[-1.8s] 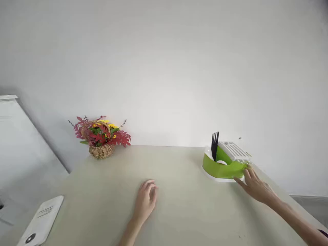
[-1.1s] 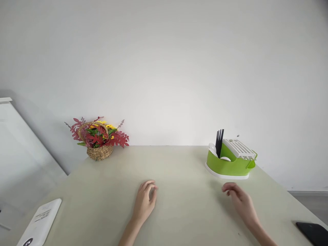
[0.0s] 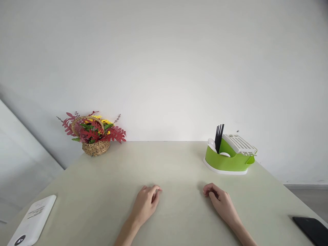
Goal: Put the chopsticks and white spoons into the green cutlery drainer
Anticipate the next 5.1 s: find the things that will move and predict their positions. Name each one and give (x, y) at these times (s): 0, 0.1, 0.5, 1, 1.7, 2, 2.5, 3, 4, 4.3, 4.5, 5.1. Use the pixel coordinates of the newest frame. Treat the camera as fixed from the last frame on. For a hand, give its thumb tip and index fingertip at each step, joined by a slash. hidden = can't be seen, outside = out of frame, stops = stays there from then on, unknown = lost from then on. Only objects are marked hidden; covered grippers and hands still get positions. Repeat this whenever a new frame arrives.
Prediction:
green cutlery drainer: (230, 156) (230, 156) (230, 156) (230, 156) (230, 156) (230, 156) (230, 156) (229, 157) (193, 170) (187, 175) (185, 181) (184, 180)
bunch of white spoons: (213, 146) (213, 146) (213, 146) (213, 146) (213, 146) (213, 146) (213, 146) (212, 146) (172, 158) (164, 164) (161, 173) (166, 173)
bunch of black chopsticks: (219, 139) (219, 139) (219, 139) (219, 139) (219, 139) (219, 139) (219, 139) (218, 139) (180, 151) (174, 156) (170, 161) (171, 162)
left hand: (159, 192)/(162, 194) (159, 192)/(162, 194) (159, 192)/(162, 194) (159, 193)/(162, 194) (159, 192)/(162, 194) (159, 192)/(162, 195) (158, 192)/(162, 194) (159, 192)/(162, 195) (160, 192)/(160, 187) (162, 191)/(153, 175) (171, 189)/(152, 160) (172, 168)/(168, 171)
right hand: (210, 194)/(205, 194) (210, 194)/(205, 194) (210, 194)/(205, 194) (210, 194)/(205, 194) (210, 194)/(205, 194) (211, 194)/(205, 194) (211, 194)/(205, 194) (237, 170)/(256, 161) (201, 189)/(199, 181) (198, 198)/(193, 187) (199, 205)/(194, 191) (217, 201)/(215, 193)

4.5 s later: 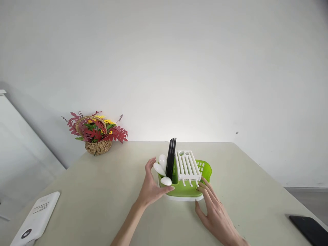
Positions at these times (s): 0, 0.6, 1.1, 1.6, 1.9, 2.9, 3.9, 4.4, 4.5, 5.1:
bunch of white spoons: (162, 171) (167, 170) (168, 170) (168, 164) (168, 161) (134, 162) (113, 204) (119, 202) stops
left hand: (172, 186)/(153, 159) (172, 166)/(168, 170) (173, 162)/(172, 153) (167, 151)/(167, 147) (167, 145)/(166, 142) (135, 142)/(131, 146) (127, 175)/(126, 177) (126, 155)/(129, 155) (145, 153)/(145, 153) (178, 143)/(177, 150)
right hand: (198, 203)/(193, 189) (216, 199)/(214, 192) (213, 199)/(211, 197) (213, 200)/(211, 199) (214, 200)/(211, 199) (214, 201)/(210, 200) stops

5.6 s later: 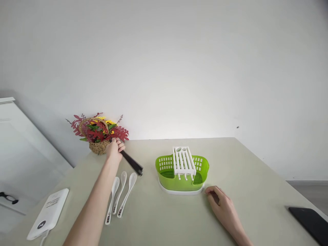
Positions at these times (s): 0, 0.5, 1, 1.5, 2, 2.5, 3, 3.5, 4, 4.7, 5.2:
green cutlery drainer: (182, 173) (182, 173) (182, 173) (183, 172) (150, 157) (128, 152) stops
bunch of black chopsticks: (128, 159) (99, 194) (96, 197) stops
left hand: (117, 132)/(117, 139) (111, 166)/(111, 168) (117, 162)/(114, 160) (206, 180)/(198, 158) (150, 153)/(153, 142) (127, 150)/(127, 140) (173, 181)/(177, 181) (173, 187)/(179, 186) stops

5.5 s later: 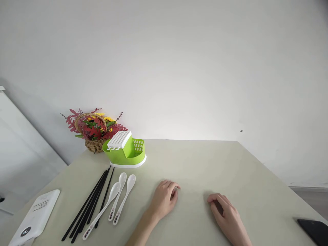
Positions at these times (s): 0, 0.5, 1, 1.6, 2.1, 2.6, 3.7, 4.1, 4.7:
bunch of white spoons: (114, 200) (114, 200) (114, 200) (114, 200) (114, 200) (114, 200) (114, 200) (121, 192) (121, 192)
bunch of black chopsticks: (91, 202) (91, 202) (91, 202) (95, 195) (91, 201) (77, 189) (171, 207) (172, 214) (172, 214)
left hand: (174, 192)/(180, 190) (174, 191)/(180, 190) (175, 191)/(180, 191) (106, 186)/(95, 182) (93, 202)/(91, 199) (82, 188)/(80, 190) (168, 210)/(163, 193) (125, 198)/(111, 189) (122, 196)/(119, 205)

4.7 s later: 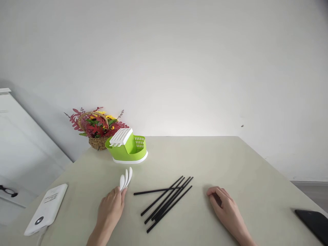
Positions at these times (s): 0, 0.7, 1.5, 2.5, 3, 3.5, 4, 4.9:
green cutlery drainer: (127, 148) (127, 148) (127, 148) (140, 147) (183, 149) stops
bunch of white spoons: (124, 185) (202, 206) (205, 214) stops
left hand: (124, 190)/(122, 198) (197, 218)/(199, 217) (198, 227)/(194, 203) (139, 143)/(139, 136) (193, 147)/(192, 139) (165, 154)/(167, 148) (141, 167)/(141, 171) (143, 171)/(142, 174)
right hand: (211, 195)/(208, 197) (222, 189)/(222, 187) (219, 190)/(219, 189) (218, 191)/(217, 190) stops

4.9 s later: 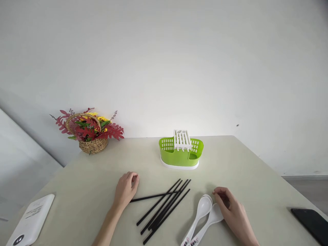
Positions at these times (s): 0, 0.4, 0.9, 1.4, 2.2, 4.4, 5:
pair of black chopsticks: (156, 199) (156, 199) (156, 199) (156, 198) (150, 183) (176, 229) (172, 199)
left hand: (139, 176)/(138, 180) (139, 176)/(138, 180) (139, 177)/(138, 180) (159, 194)/(158, 195) (150, 183)/(149, 186) (164, 198)/(175, 197) (158, 174)/(162, 180)

